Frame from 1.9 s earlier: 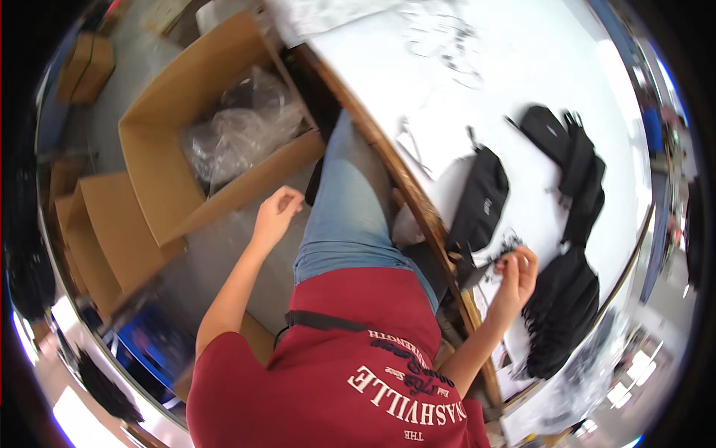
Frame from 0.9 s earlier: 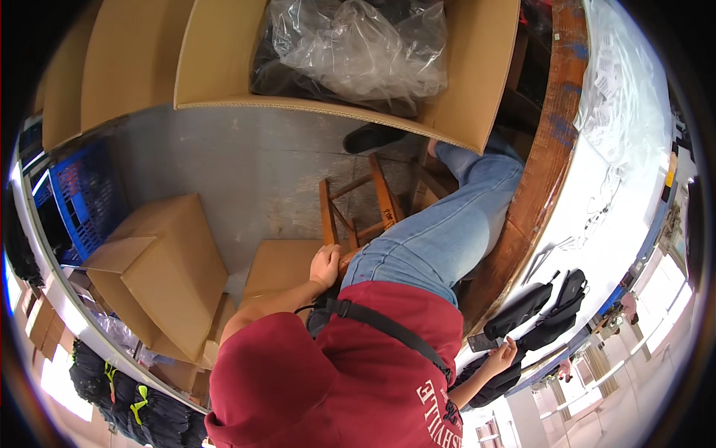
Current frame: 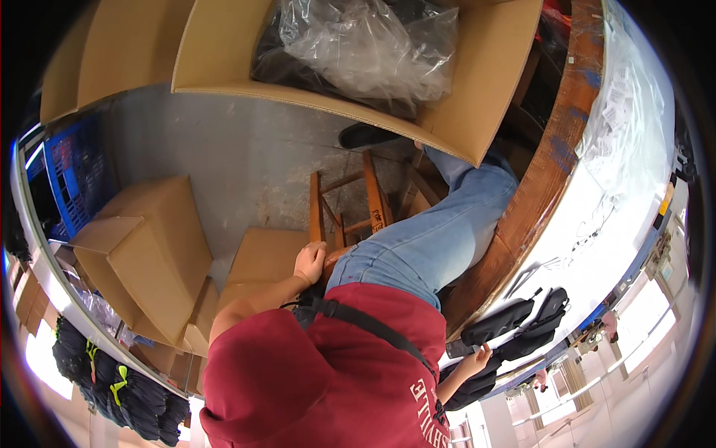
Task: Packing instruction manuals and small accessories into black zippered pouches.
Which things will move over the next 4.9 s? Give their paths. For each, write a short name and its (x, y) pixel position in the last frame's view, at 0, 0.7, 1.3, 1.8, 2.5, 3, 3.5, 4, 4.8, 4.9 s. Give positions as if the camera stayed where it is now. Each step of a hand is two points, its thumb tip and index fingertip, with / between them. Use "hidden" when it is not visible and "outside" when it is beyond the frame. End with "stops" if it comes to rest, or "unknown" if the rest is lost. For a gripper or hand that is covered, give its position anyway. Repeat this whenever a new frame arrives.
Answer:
black zippered pouch: (499, 321) (499, 321) (498, 316) (512, 358) (464, 342) (483, 341) (473, 318) (427, 348) (423, 348) (422, 352)
black and white hang tag cards: (459, 348) (459, 348) (458, 342) (468, 382) (431, 361) (443, 361) (470, 353) (469, 385) (468, 409) (482, 405)
left hand: (323, 247)/(323, 253) (313, 247)/(314, 254) (301, 217)/(299, 223) (475, 314)/(487, 313) (462, 336)/(473, 345) (479, 331)/(491, 338) (472, 320)/(474, 306) (435, 358)/(433, 347) (433, 364)/(434, 352) (431, 366)/(433, 355)
right hand: (479, 346)/(481, 342) (476, 335)/(483, 329) (486, 320)/(481, 313) (495, 336)/(495, 323) (457, 325)/(453, 313) (467, 346)/(455, 335) (467, 344)/(467, 332) (467, 367)/(469, 362) (460, 408)/(468, 397) (465, 396)/(472, 388)

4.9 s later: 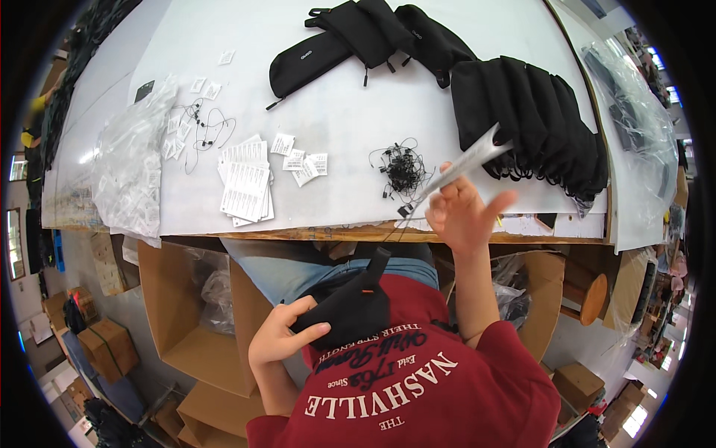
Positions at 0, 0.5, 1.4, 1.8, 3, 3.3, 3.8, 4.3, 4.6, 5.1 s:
black zippered pouch: (347, 310) (357, 315) (365, 282) (359, 260) (347, 241) (346, 242) (330, 239) (355, 246) (351, 241) (306, 259)
black and white hang tag cards: (468, 162) (375, 180) hidden hidden hidden hidden hidden hidden hidden hidden
small white desiccant packet: (303, 172) (303, 172) (303, 172) (289, 156) hidden hidden hidden hidden hidden hidden
left hand: (326, 327)/(314, 323) (338, 335)/(325, 328) (345, 265)/(340, 254) (296, 158)/(293, 152) (353, 244)/(350, 213) (341, 221)/(345, 207) (320, 210)/(328, 200) (354, 223)/(361, 212) (343, 215)/(354, 208) (296, 238)/(307, 233)
right hand: (481, 181)/(442, 185) (387, 174)/(375, 197) (381, 299)/(386, 273) (396, 279)/(403, 266) (367, 182)/(356, 172) (366, 194)/(369, 189) (353, 234)/(358, 232) (383, 193)/(386, 191) (372, 213)/(376, 211) (345, 300)/(347, 293)

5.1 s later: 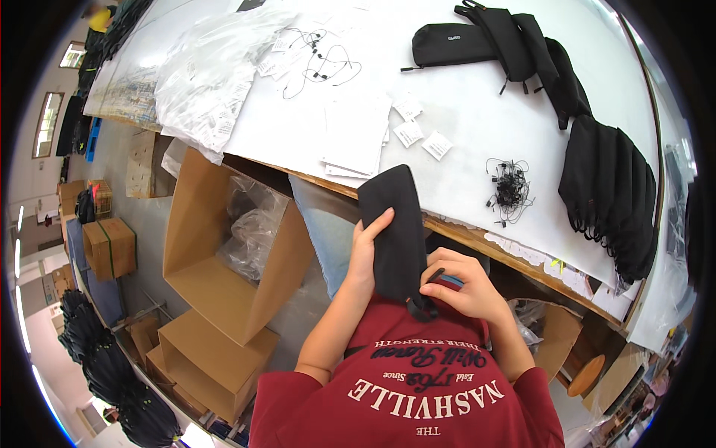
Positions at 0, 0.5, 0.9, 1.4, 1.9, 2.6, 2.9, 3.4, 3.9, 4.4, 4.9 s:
black zippered pouch: (395, 235) (437, 241) (455, 238) (440, 271) (421, 290) (408, 269) (406, 279) (433, 242) (444, 270) (689, 248) (639, 241)
stack of white printed cards: (355, 136) (358, 136) (378, 146) (380, 135) stops
left hand: (391, 211)/(400, 209) (330, 166)/(325, 163) (377, 193)/(382, 180) (423, 250)/(430, 234) (422, 301)/(426, 283) (376, 240)/(361, 246) (387, 230)/(389, 242) (352, 226)/(371, 205) (391, 266)/(396, 249) (388, 229)/(399, 227) (403, 240)/(410, 239)
right hand: (423, 291)/(426, 285) (483, 265)/(483, 264) (510, 260)/(508, 257) (475, 273)/(475, 273) (443, 292)/(445, 288) (459, 281)/(463, 237) (439, 327)/(429, 265) (461, 261)/(467, 236) (473, 278)/(479, 257) (673, 264)/(681, 277) (627, 235)/(643, 224)

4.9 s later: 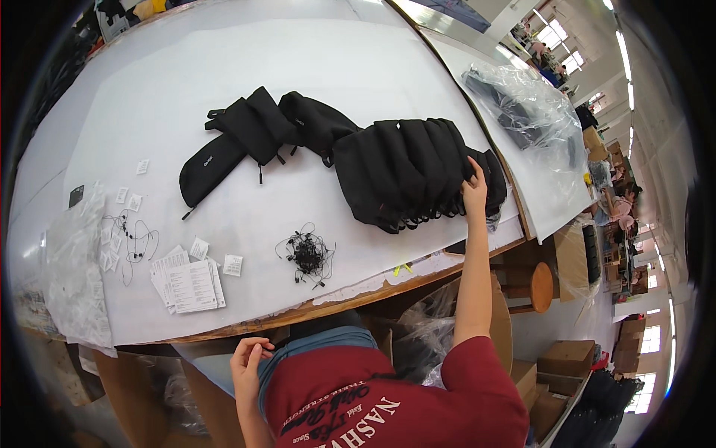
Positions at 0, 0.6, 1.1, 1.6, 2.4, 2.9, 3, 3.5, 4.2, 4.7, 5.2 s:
black and white hang tag cards: (192, 286) (192, 286) (194, 284) (194, 286) (212, 327) (258, 336) (257, 337) (259, 334) (270, 355) (279, 354) (281, 321)
black tag string: hidden (332, 248) (338, 245) (350, 243) (294, 304) (279, 317) (278, 318) (277, 313) (283, 331) (284, 333) hidden
left hand: (260, 345)/(266, 340) (190, 339)/(195, 333) (198, 292)/(166, 284) (197, 294)/(180, 285) (210, 331)/(184, 313) (272, 329)/(268, 324) (271, 329)/(267, 325) (272, 326)/(265, 319) (269, 336)/(273, 334) (279, 333)/(279, 333) (190, 199)/(184, 201)
right hand: (463, 183)/(472, 160) (342, 248)/(350, 242) (346, 226)/(350, 227) (369, 199)/(370, 201) (298, 301)/(299, 301) (282, 319)/(287, 316) (282, 321)/(288, 317) (280, 320)/(285, 315) (287, 330)/(288, 323) (288, 336)/(289, 330) (293, 315)/(294, 321)

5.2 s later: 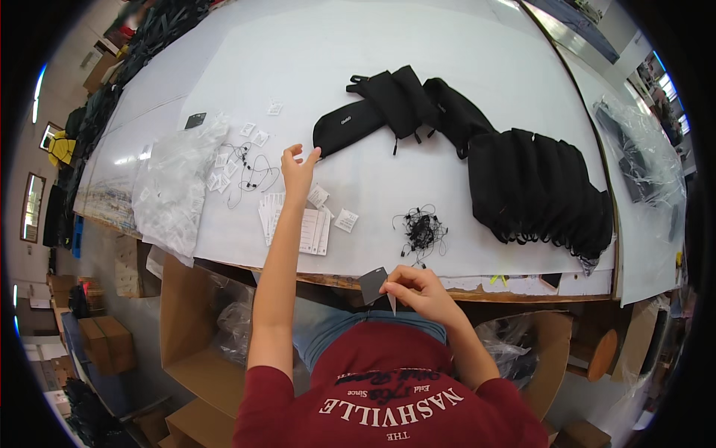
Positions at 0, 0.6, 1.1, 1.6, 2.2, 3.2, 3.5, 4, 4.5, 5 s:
black zippered pouch: (347, 125) (325, 134) (358, 204) (354, 219) (356, 236) stops
black and white hang tag cards: (376, 286) (393, 287) (379, 305) (385, 286) (380, 300) hidden hidden hidden hidden hidden
black tag string: hidden hidden hidden (377, 277) (370, 285) (370, 293) stops
left hand: (321, 152)/(313, 152) (284, 154)/(279, 156) (337, 207)/(340, 195) (370, 273)/(367, 261) (364, 294)/(366, 282) (357, 295)/(358, 292) (364, 292)/(366, 291) (375, 301)/(375, 304) stops
right hand: (389, 285)/(387, 291) (403, 290)/(401, 295) (388, 308)/(387, 312) (394, 285)/(391, 287) (377, 290)/(376, 285) (382, 296)/(381, 290) (386, 290)/(382, 285) (384, 287)/(381, 281) (383, 289)/(379, 282) (379, 293)/(375, 283)

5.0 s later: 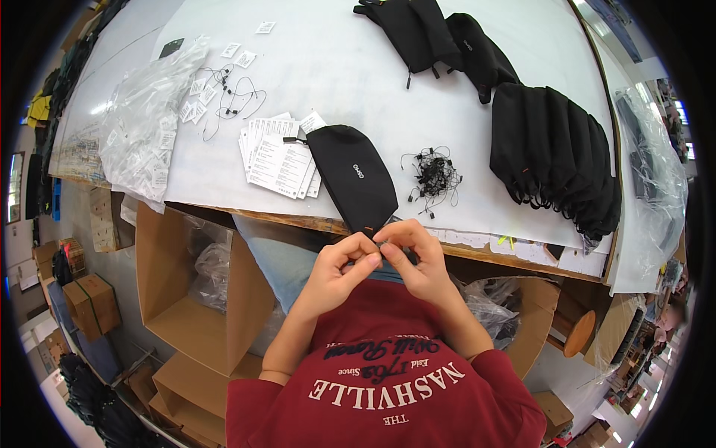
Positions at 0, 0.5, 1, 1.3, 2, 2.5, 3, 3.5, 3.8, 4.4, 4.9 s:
black zippered pouch: (354, 178) (355, 179) (353, 174) (358, 171) (365, 200) (362, 208) (358, 210) (365, 205) (351, 209) (338, 264) (355, 281)
black and white hang tag cards: hidden hidden hidden hidden hidden hidden (401, 253) (368, 249) (395, 232) (467, 185) (410, 188)
black tag string: (378, 249) (379, 248) hidden hidden hidden hidden hidden hidden hidden (425, 225) (411, 244)
left hand: (376, 257)/(373, 263) (378, 259)/(377, 261) (392, 283)/(387, 278) (392, 286)/(389, 273) (360, 228)/(362, 213) (357, 237)/(370, 224) (337, 233)/(340, 219) (347, 235)/(340, 226) (333, 243)/(327, 233) (322, 282)/(317, 274) (344, 307)/(332, 298)
right hand: (384, 248)/(380, 235) (384, 248)/(380, 237) (365, 225)/(366, 202) (375, 200)/(380, 185) (382, 231)/(391, 218) (390, 225)/(398, 224) (404, 244)/(409, 185) (378, 240)/(374, 211) (400, 219)/(400, 210) (467, 182)/(451, 183) (425, 179)/(401, 192)

